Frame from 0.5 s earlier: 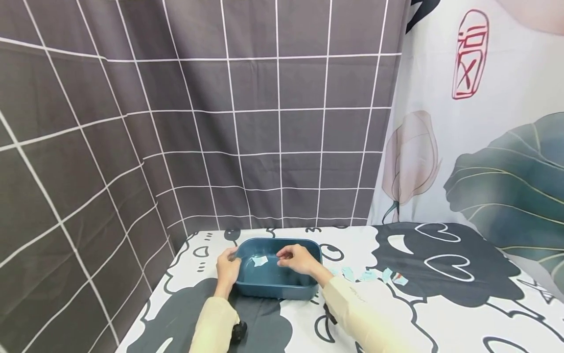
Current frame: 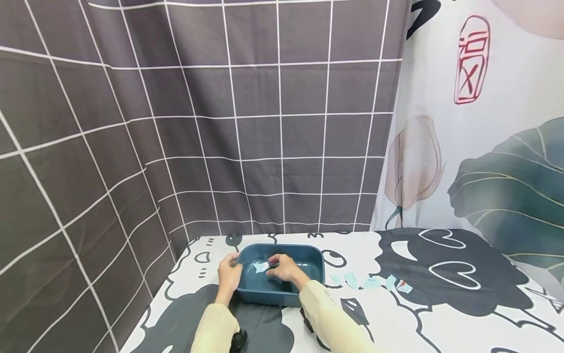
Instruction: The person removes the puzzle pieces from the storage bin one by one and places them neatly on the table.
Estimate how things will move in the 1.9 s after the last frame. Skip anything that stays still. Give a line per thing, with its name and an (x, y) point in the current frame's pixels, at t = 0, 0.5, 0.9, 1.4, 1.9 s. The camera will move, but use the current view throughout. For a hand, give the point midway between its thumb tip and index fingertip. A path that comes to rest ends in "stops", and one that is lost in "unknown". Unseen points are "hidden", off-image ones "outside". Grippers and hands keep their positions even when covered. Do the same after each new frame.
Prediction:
right hand: (271, 269) (266, 269) (268, 276) (267, 281) unknown

